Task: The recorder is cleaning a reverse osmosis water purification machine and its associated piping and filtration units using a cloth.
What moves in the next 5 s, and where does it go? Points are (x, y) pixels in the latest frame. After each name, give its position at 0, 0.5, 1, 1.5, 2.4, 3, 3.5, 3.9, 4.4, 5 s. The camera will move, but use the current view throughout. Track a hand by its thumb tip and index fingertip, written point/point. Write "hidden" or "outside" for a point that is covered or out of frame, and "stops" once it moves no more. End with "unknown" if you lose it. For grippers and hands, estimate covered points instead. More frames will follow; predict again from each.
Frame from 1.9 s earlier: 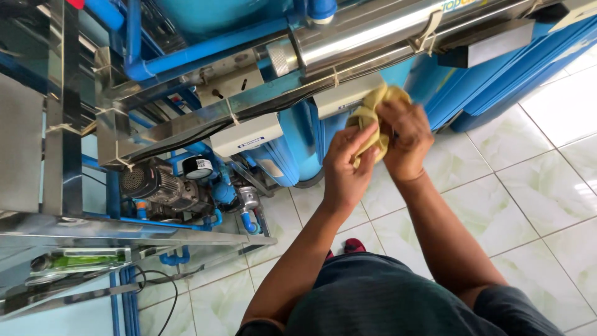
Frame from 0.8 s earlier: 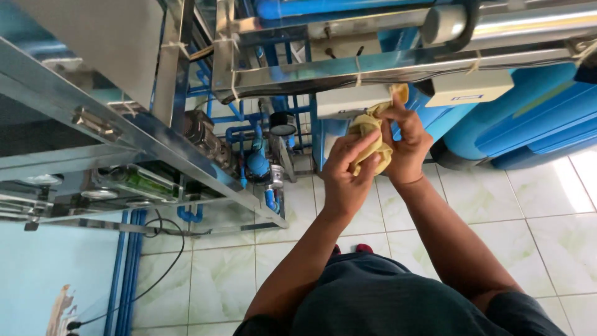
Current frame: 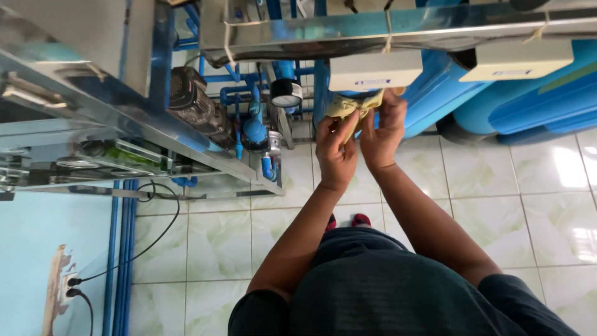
yellow cleaning cloth: (354, 108) (345, 129) (280, 100) (291, 109) (310, 145) (322, 142) (422, 101) (400, 95) (467, 135) outside
left hand: (347, 134)/(356, 112) (337, 146)/(339, 133) (299, 125)/(279, 111) (308, 139)/(314, 128) (300, 159)/(291, 147) (317, 163)/(318, 152) (391, 128)/(403, 107) (383, 124)/(398, 101) (429, 159)/(456, 140) outside
right hand: (369, 108)/(383, 96) (361, 140)/(360, 130) (296, 119)/(285, 103) (315, 145)/(319, 128) (307, 179)/(303, 150) (330, 167)/(343, 142) (416, 130)/(476, 115) (418, 103)/(458, 85) (462, 152)/(481, 133) outside

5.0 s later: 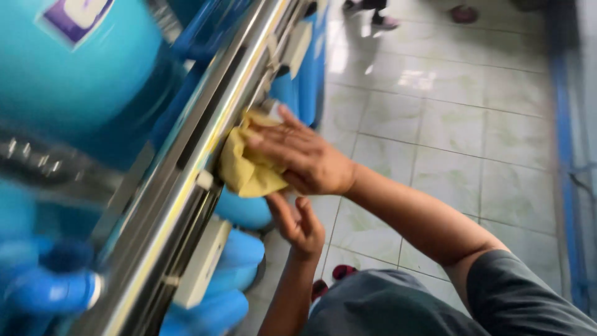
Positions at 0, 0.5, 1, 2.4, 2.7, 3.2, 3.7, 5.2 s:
yellow cleaning cloth: (250, 161) (310, 150) (339, 142) (358, 139) (357, 140) (354, 147) (383, 160) (405, 136)
left hand: (303, 202)/(269, 191) (351, 193)/(328, 169) (385, 177)/(361, 151) (377, 168)/(375, 154) (380, 167)/(377, 151) (381, 170)/(378, 158) (363, 174)/(366, 176) (403, 196)/(396, 157)
right hand: (283, 156)/(262, 126) (323, 130)/(302, 92) (339, 124)/(332, 108) (364, 126)/(341, 113) (367, 132)/(343, 107) (363, 140)/(345, 130) (409, 161)/(394, 137) (417, 64)/(408, 61)

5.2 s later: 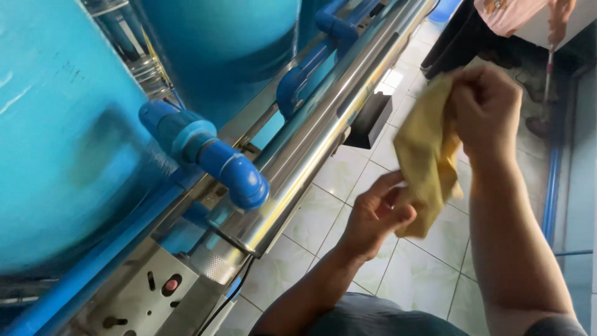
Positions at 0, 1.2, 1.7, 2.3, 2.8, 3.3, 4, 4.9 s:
yellow cleaning cloth: (427, 154) (390, 180) (370, 212) (366, 182) (387, 140) (373, 130) (361, 125) (361, 163)
left hand: (412, 212)/(412, 172) (387, 197)/(368, 167) (354, 214)/(351, 195) (375, 210)/(352, 183) (405, 174)/(387, 147) (401, 171)/(382, 145) (381, 153)/(373, 143) (386, 195)/(384, 184)
right hand: (458, 88)/(452, 83) (360, 114)/(367, 118) (338, 150)/(342, 143) (343, 135)/(345, 130) (377, 94)/(380, 88) (371, 98)/(370, 89) (367, 94)/(365, 82) (355, 129)/(357, 120)

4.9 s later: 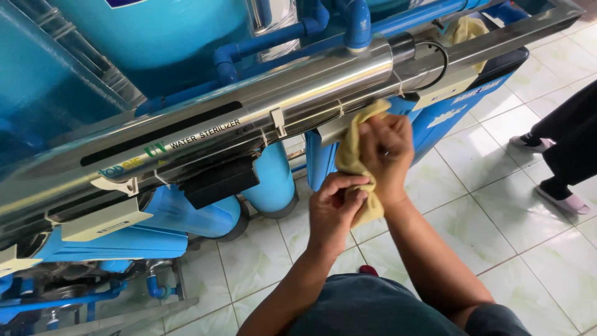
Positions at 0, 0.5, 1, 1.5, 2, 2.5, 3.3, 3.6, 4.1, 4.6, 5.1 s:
yellow cleaning cloth: (355, 157) (358, 151) (360, 141) (331, 164) (366, 138) (315, 157) (248, 185) (268, 182) (290, 171) (239, 182) (340, 143)
left hand: (367, 194)/(366, 183) (377, 183)/(377, 171) (375, 166)/(359, 144) (338, 176)/(331, 155) (385, 162)/(384, 143) (335, 188)/(330, 165) (271, 218)/(266, 192) (290, 204)/(282, 179) (314, 195)/(310, 171) (270, 206)/(262, 180) (368, 164)/(364, 144)
right hand: (363, 127)/(367, 120) (377, 119)/(377, 107) (365, 113)/(369, 104) (331, 128)/(333, 122) (380, 118)/(381, 109) (321, 145)/(320, 137) (246, 181)/(236, 166) (268, 170)/(250, 155) (290, 156)/(283, 145) (240, 170)/(223, 160) (348, 122)/(340, 103)

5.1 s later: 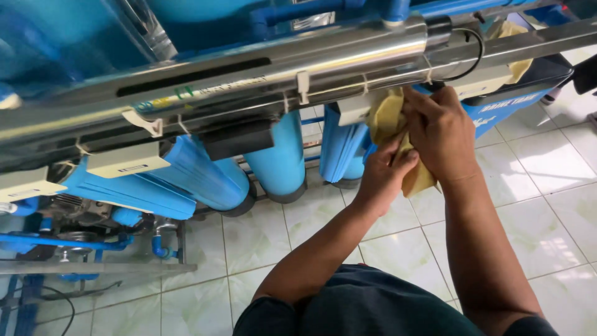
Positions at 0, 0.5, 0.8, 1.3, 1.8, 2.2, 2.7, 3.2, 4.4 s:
yellow cleaning cloth: (394, 131) (345, 139) (380, 126) (338, 143) (338, 131) (364, 132) (447, 122) (418, 116) (399, 97)
left hand: (418, 156)/(416, 136) (363, 165)/(351, 142) (399, 152)/(390, 129) (346, 165)/(336, 140) (340, 151)/(331, 134) (367, 149)/(362, 134) (451, 136)/(448, 116) (435, 129)/(424, 108) (391, 134)/(393, 109)
right hand: (409, 109)/(406, 88) (353, 129)/(353, 102) (391, 113)/(394, 97) (347, 131)/(350, 97) (352, 122)/(353, 97) (373, 139)/(370, 113) (466, 105)/(461, 80) (430, 114)/(425, 87) (407, 107)/(419, 72)

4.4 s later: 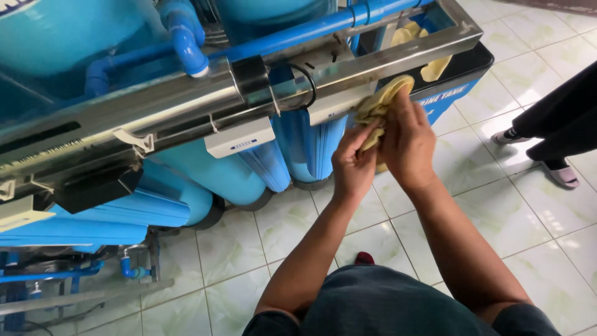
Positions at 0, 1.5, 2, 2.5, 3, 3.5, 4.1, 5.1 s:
yellow cleaning cloth: (379, 110) (380, 116) (419, 74) (249, 45) (291, 41) (401, 10) (354, 11) (415, 19)
left hand: (374, 145)/(374, 122) (385, 125)/(381, 106) (404, 104)/(404, 84) (309, 82)/(288, 59) (339, 72)/(315, 46) (414, 68)/(410, 31) (383, 45)/outside (395, 64)/(404, 48)
right hand: (387, 120)/(396, 86) (372, 84)/(351, 57) (425, 53)/(427, 38) (246, 50)/(212, 22) (311, 35)/(277, 14) outside (358, 24)/(356, 21) (421, 51)/(434, 21)

